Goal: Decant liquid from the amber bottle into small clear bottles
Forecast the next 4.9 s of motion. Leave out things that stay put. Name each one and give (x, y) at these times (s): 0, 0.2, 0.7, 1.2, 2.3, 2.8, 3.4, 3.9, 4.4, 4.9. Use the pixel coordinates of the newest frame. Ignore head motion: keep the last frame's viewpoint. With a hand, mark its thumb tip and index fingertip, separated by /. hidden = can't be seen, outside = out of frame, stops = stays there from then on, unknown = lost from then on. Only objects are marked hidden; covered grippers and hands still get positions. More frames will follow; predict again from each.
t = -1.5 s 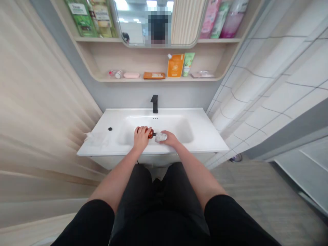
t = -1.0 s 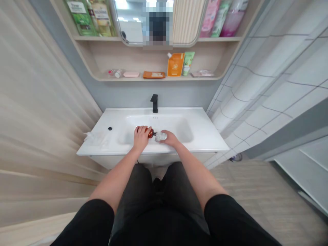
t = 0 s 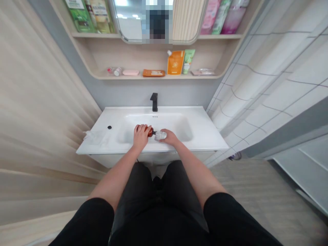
amber bottle: (146, 131) (146, 130) (145, 131) (146, 131) (127, 118) (114, 120) (98, 124) stops
white pump cap with tube: (106, 139) (106, 139) (106, 139) (106, 139) (106, 139) (106, 139) (106, 139) (113, 138) (151, 128) (159, 129)
left hand: (148, 134)/(152, 126) (148, 134)/(152, 126) (147, 134)/(152, 126) (148, 134)/(152, 127) (132, 119)/(122, 112) unknown

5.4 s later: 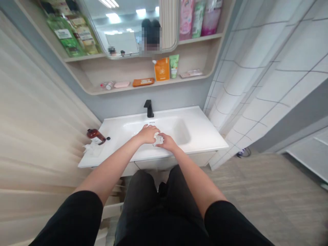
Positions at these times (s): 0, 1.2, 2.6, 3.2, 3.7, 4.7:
small clear bottle: (159, 140) (158, 140) (159, 141) (159, 139) (188, 125) (197, 122)
white pump cap with tube: (156, 135) (156, 136) (156, 137) (159, 136) (190, 123) (200, 117)
left hand: (156, 139)/(159, 134) (158, 139)/(158, 135) (157, 139)/(155, 138) (140, 142)/(138, 141) (139, 147)/(140, 146) (140, 146)/(141, 145)
right hand: (156, 146)/(157, 136) (156, 146)/(157, 136) (156, 146)/(157, 136) (157, 144)/(160, 135) (184, 126)/(191, 123) (171, 135)/(168, 132)

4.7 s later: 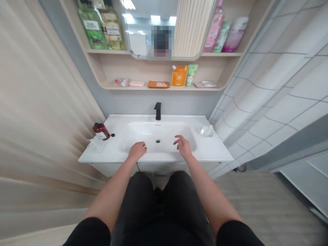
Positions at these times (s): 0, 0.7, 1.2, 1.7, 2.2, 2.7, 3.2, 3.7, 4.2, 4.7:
small clear bottle: (97, 146) (97, 146) (96, 141) (109, 143) (152, 141) (161, 143) (163, 145) stops
white pump cap with tube: (91, 141) (91, 141) (91, 141) (106, 140) (150, 137) (155, 138) (158, 140) stops
right hand: (179, 141)/(176, 137) (173, 140)/(171, 139) (173, 142)/(173, 144) (173, 144)/(174, 146) (170, 144)/(166, 144) (161, 148)/(161, 140) (160, 152)/(160, 142) stops

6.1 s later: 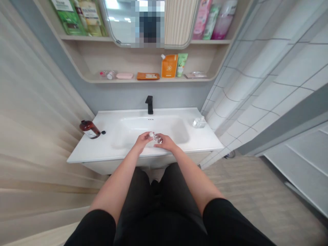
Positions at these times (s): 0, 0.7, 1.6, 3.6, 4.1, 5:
amber bottle: (90, 129) (90, 129) (90, 129) hidden (137, 131) (142, 136)
white pump cap with tube: (152, 135) (147, 131) (85, 153) hidden (93, 148) (93, 148)
left hand: (154, 138)/(153, 133) (150, 133)/(148, 132) (93, 151)/(87, 153) unknown

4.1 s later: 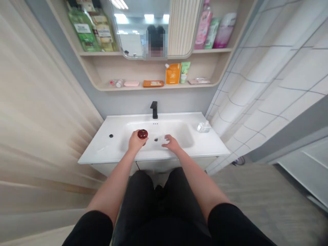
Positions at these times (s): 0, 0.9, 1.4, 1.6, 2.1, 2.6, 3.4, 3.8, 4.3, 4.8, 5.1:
left hand: (147, 138)/(141, 130) (151, 143)/(152, 134) (150, 143)/(153, 134) (150, 142)/(154, 133) stops

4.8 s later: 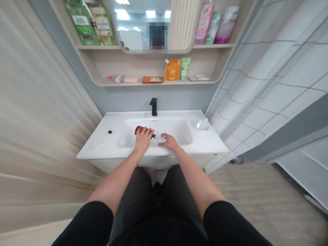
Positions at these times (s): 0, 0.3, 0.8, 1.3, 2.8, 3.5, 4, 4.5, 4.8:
amber bottle: (144, 132) (144, 132) (144, 132) (145, 130) (148, 125) (149, 123) (151, 121) (153, 120) (155, 120)
left hand: (149, 138)/(155, 130) (149, 137)/(155, 131) (149, 137)/(155, 131) (149, 135)/(156, 129) (151, 132)/(159, 127) (153, 131)/(161, 127) (155, 130)/(163, 126) (158, 130)/(166, 126) (159, 130)/(167, 127)

